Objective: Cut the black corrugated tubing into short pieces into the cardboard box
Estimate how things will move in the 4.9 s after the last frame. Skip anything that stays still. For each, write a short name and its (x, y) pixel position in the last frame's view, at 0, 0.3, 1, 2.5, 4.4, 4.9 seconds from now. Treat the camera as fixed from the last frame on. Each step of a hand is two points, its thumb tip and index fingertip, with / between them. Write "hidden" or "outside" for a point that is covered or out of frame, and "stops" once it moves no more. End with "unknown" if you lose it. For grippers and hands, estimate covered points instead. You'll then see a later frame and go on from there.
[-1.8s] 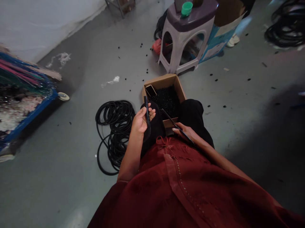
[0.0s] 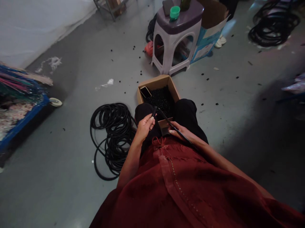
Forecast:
large dark scissors: (170, 124) (169, 125) (172, 127) (171, 126) (174, 120) (178, 119)
left hand: (154, 117)/(157, 114) (155, 120)/(156, 115) (158, 124)/(159, 119) (159, 121)/(160, 121) (157, 115)/(157, 112) (152, 117)/(152, 114)
right hand: (169, 131)/(167, 125) (169, 133)/(167, 126) (169, 134)/(168, 126) (169, 132)/(170, 126) (171, 122)/(172, 125) (174, 121)/(175, 125)

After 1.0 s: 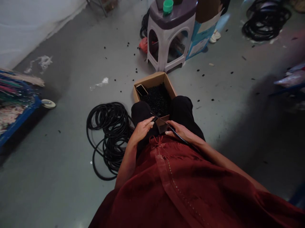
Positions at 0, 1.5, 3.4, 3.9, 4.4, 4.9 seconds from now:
black corrugated tubing: (113, 135) (112, 135) (113, 136) (113, 136) (111, 139) (109, 140)
large dark scissors: (168, 125) (167, 124) (170, 118) (174, 117) (171, 116) (169, 116)
left hand: (154, 123)/(155, 117) (155, 120)/(156, 120) (153, 114)/(153, 111) (148, 116)/(148, 112) (141, 130)/(141, 126) (142, 133)/(142, 126)
right hand: (165, 133)/(164, 124) (165, 131)/(166, 125) (167, 120)/(168, 124) (171, 119)/(172, 122) (168, 119)/(169, 122) (167, 119)/(169, 122)

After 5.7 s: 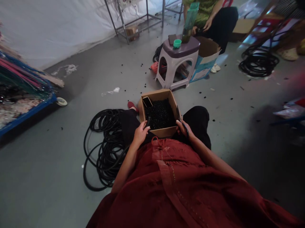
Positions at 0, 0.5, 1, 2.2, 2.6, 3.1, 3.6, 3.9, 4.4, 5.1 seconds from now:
black corrugated tubing: (110, 146) (110, 145) (110, 143) (110, 143) (113, 142) (115, 138) (116, 139) (118, 139) stops
large dark scissors: (182, 122) (179, 125) (176, 127) (171, 124) (171, 125) (169, 125) stops
left hand: (149, 127)/(148, 122) (151, 126)/(151, 122) (152, 123)/(153, 118) (157, 120)/(157, 115) (157, 122)/(159, 116) (158, 120)/(158, 116) (157, 120)/(159, 116) (157, 120)/(158, 115) (159, 121)/(159, 116) (159, 123)/(161, 119)

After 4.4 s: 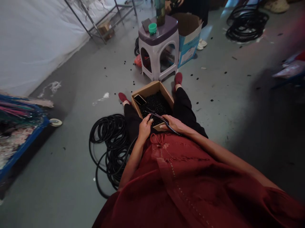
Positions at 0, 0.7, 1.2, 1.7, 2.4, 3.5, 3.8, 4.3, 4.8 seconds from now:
black corrugated tubing: (113, 149) (113, 148) (112, 149) (112, 149) (112, 150) (112, 149) (113, 151) (110, 140) (109, 137)
left hand: (152, 120)/(152, 114) (153, 121)/(154, 116) (153, 122)/(153, 116) (151, 121)/(153, 119) (152, 122)/(151, 118) (153, 123)/(154, 118) stops
right hand: (161, 126)/(161, 118) (161, 127)/(161, 121) (164, 126)/(165, 124) (166, 125)/(167, 124) (164, 125)/(165, 121) (164, 126)/(165, 123) (165, 127)/(165, 124) stops

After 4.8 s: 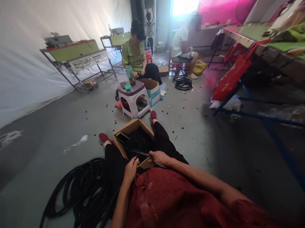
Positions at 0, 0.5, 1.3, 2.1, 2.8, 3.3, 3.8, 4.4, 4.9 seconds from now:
black corrugated tubing: (86, 193) (84, 217) (87, 216) (86, 215) (88, 211) stops
left hand: (138, 159)/(138, 157) (139, 161)/(139, 159) (140, 162)/(140, 160) (133, 161)/(131, 153) (135, 160)/(135, 155) (136, 160)/(136, 155) (136, 161)/(137, 156) stops

